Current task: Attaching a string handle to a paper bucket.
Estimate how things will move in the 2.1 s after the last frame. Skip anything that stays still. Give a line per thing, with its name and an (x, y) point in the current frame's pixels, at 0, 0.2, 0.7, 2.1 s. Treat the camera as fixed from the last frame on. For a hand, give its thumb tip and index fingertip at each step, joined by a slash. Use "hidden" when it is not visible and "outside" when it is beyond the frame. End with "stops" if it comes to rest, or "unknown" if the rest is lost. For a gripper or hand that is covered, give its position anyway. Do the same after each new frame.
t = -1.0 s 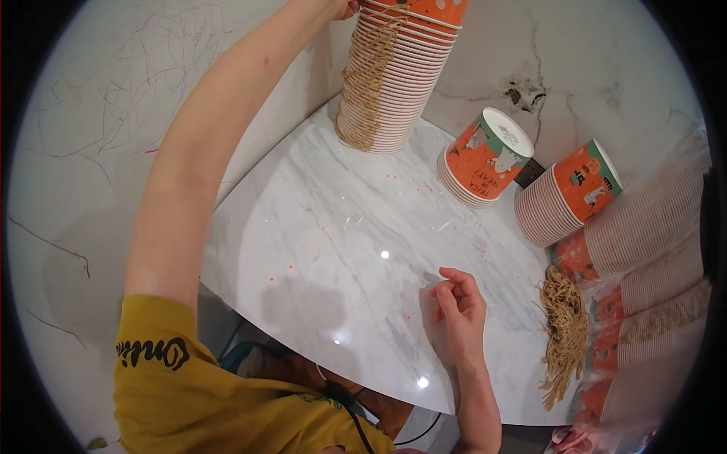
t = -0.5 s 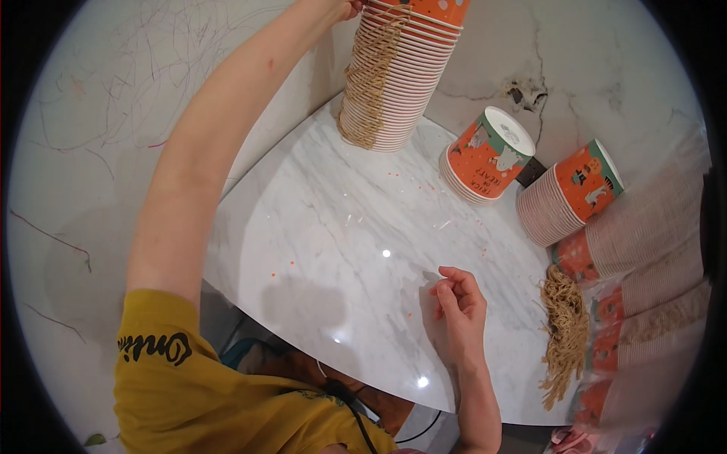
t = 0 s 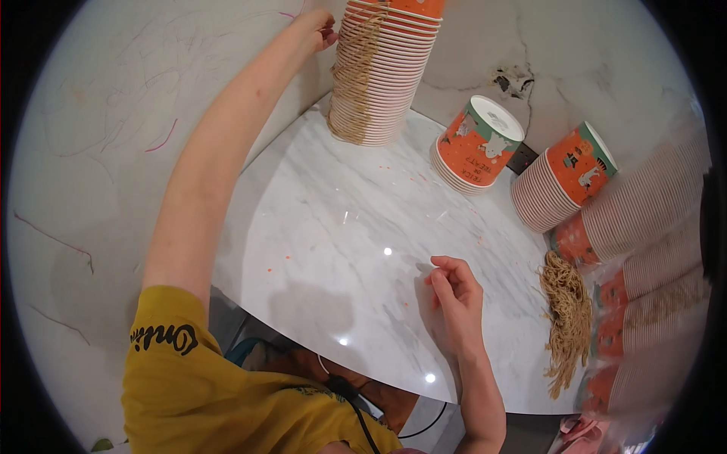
left hand: (336, 19)/(335, 21) (330, 23)/(327, 26) (468, 143)/(471, 129) (484, 321)/(493, 311)
right hand: (436, 276)/(432, 264) (431, 278)/(425, 267) (410, 287)/(408, 280) (497, 142)/(506, 124)

